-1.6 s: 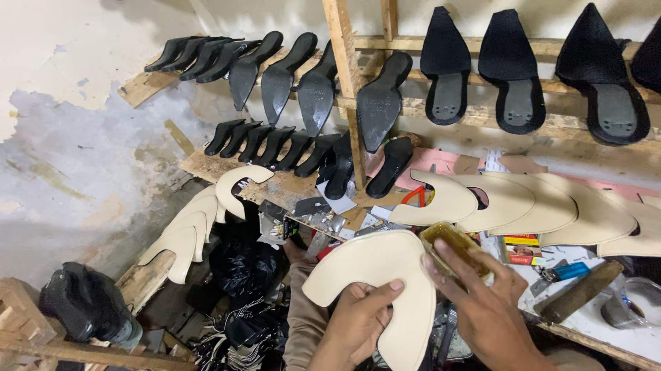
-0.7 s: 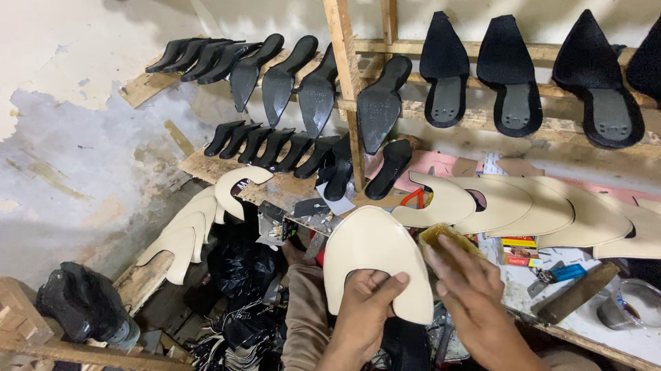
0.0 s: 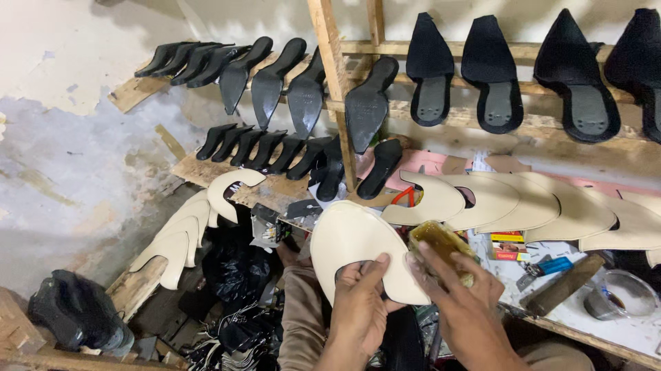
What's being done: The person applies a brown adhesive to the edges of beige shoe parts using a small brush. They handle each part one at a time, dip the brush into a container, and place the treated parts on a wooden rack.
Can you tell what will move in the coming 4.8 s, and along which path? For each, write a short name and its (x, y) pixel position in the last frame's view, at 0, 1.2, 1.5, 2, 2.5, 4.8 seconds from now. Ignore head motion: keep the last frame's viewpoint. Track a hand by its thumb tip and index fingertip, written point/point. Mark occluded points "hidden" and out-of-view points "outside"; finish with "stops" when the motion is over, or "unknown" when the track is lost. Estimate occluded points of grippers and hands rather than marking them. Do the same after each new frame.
beige U-shaped shoe upper: (353, 235) outside outside outside outside hidden
left hand: (379, 257)/(383, 246) outside outside outside outside (410, 253)/(407, 244)
right hand: (451, 307)/(417, 270) (585, 303)/(603, 289) outside outside outside unknown

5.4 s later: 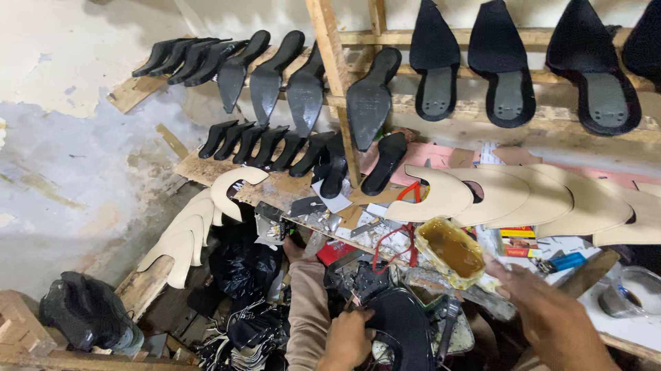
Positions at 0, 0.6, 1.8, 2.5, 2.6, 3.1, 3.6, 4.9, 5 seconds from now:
beige U-shaped shoe upper with black reverse: (403, 319) (391, 320) (410, 322) (404, 288) (413, 306) (407, 297) (383, 263) (380, 258) (377, 257)
left hand: (368, 335)/(371, 312) (378, 321)/(374, 319) (397, 285)/(400, 257) (389, 263)/(393, 255) (404, 277)/(408, 269) (391, 263)/(397, 257) (384, 270)/(388, 273) (379, 262)/(378, 252) (380, 263)/(380, 253)
right hand: (515, 303)/(498, 268) (419, 318)/(433, 254) (468, 305)/(422, 281) (446, 299)/(443, 255) (454, 288)/(429, 248) (464, 294)/(428, 262) (451, 277)/(450, 239) (458, 280)/(456, 247) (457, 280)/(461, 255)

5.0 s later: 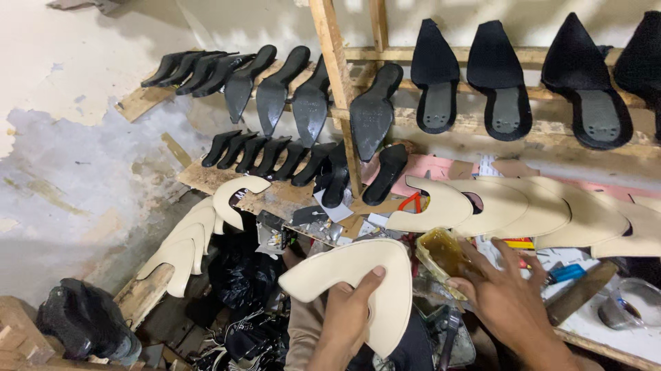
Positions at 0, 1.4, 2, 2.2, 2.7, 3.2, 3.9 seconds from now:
beige U-shaped shoe upper with black reverse: (378, 266) (387, 255) (373, 250) (379, 249) (373, 242) (355, 240) (345, 233)
left hand: (381, 272)/(381, 262) (396, 278)/(400, 267) (386, 268)/(393, 263) (401, 275)/(407, 270) (398, 267)/(400, 256) (389, 269)/(385, 258) (378, 255)/(385, 250)
right hand: (457, 290)/(461, 265) (464, 298)/(431, 259) (464, 295)/(470, 275) (456, 288)/(453, 268) (465, 304)/(429, 273) (463, 296)/(471, 276) (467, 318)/(429, 282)

